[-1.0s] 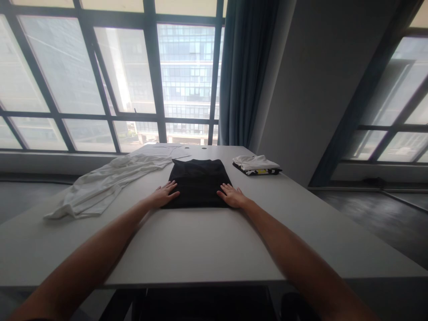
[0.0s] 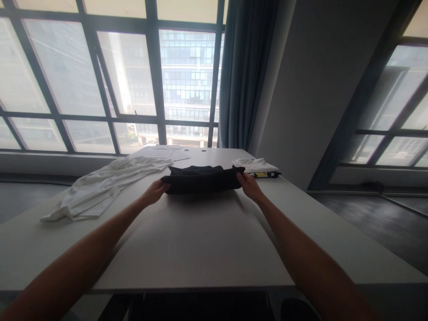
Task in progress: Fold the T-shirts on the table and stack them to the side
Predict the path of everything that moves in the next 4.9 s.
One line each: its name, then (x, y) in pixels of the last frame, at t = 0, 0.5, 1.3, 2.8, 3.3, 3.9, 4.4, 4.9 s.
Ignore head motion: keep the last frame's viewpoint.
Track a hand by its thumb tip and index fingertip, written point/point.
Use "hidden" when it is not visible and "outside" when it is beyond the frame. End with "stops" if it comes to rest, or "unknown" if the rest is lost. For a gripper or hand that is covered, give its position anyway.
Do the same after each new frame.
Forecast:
black T-shirt: (203, 179) (208, 185) (199, 193) stops
left hand: (171, 187)/(173, 187) (171, 177)/(172, 186) (176, 175)/(172, 173) (178, 178)/(175, 172) (175, 181)/(177, 174) (176, 181)/(178, 175) (194, 193)/(190, 185) (186, 187)/(177, 182)
right hand: (236, 173)/(235, 179) (247, 163)/(243, 171) (222, 186)/(229, 177) (225, 186)/(229, 181) (230, 187)/(227, 177) (228, 189)/(228, 184) (213, 191)/(215, 186) (217, 188)/(221, 183)

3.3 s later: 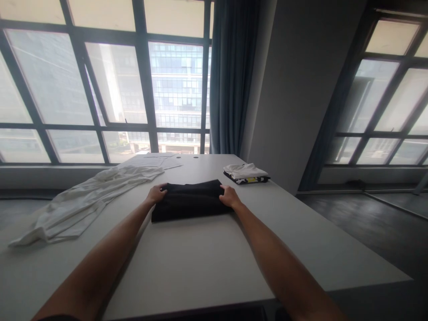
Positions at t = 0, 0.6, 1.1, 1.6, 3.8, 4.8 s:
black T-shirt: (192, 200) (190, 201) (193, 200) (192, 201) (256, 196) (259, 197)
left hand: (165, 191)/(168, 183) (166, 191)/(168, 185) (185, 203)/(181, 195) (176, 197)/(168, 192) (175, 205)/(171, 200) unknown
right hand: (221, 195)/(219, 185) (219, 197)/(220, 191) (204, 200)/(206, 194) (208, 196)/(213, 191) (214, 208)/(220, 190) (233, 190)/(229, 183)

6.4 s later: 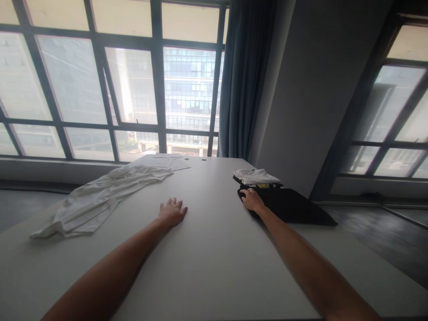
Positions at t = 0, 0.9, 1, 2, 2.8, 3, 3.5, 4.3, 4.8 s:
white T-shirt: (103, 196) (103, 196) (103, 196) (103, 196) (103, 196) (103, 196) (103, 196) (112, 198) (117, 199)
right hand: (243, 198)/(242, 192) (256, 189)/(258, 189) (258, 186)/(260, 184) (251, 192)/(245, 190) (243, 204)/(237, 200) (250, 202)/(242, 200) (241, 197)/(240, 189) (224, 200)/(224, 196) (222, 203)/(223, 201)

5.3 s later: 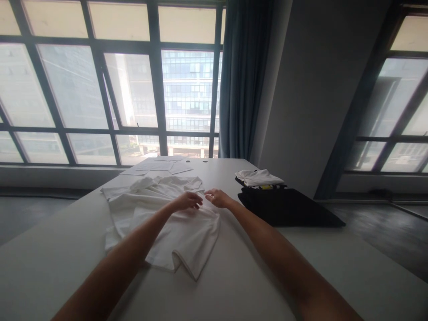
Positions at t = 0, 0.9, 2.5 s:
white T-shirt: (167, 214) (184, 223) (191, 221)
left hand: (199, 204)/(201, 204) (179, 215)/(180, 207) (156, 195)/(164, 192)
right hand: (206, 197)/(204, 195) (211, 191)/(220, 192) (228, 190)/(226, 190)

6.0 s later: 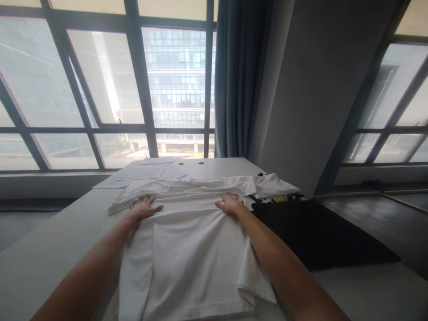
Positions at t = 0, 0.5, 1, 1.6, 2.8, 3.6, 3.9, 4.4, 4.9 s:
white T-shirt: (194, 232) (193, 234) (196, 237) (195, 242) (187, 260) (182, 244) (182, 237) (184, 236) (203, 237)
left hand: (162, 206)/(155, 198) (160, 211)/(158, 211) (141, 295)/(147, 269) (133, 304)/(135, 286) (133, 282)/(140, 243) (109, 206)/(92, 206) unknown
right hand: (215, 203)/(221, 195) (219, 210)/(222, 202) (249, 259)/(247, 249) (274, 265)/(269, 261) (248, 253)/(240, 238) (245, 192)/(247, 187) (247, 191)/(255, 189) (252, 189)/(253, 191) (250, 191)/(251, 193)

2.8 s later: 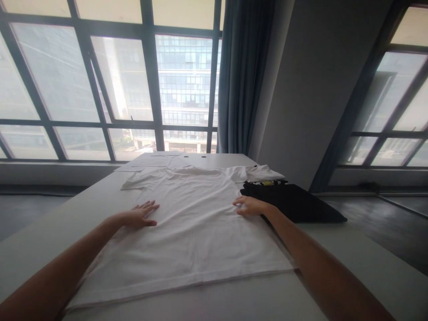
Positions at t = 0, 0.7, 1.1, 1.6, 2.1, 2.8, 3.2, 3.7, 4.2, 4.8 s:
white T-shirt: (193, 217) (188, 211) (188, 210) (189, 209) (204, 210) (204, 210) (205, 209) (204, 209) (203, 209) (201, 211)
left hand: (156, 224)/(158, 206) (133, 181)/(119, 181) unknown
right hand: (237, 214)/(232, 206) (239, 176)/(242, 173) (241, 176)/(248, 176) (245, 175)/(247, 177) (244, 176)/(245, 179) (243, 178)/(245, 179) (243, 178)/(245, 179) (243, 178)/(245, 179) (243, 178)/(245, 180) (237, 164)/(237, 166)

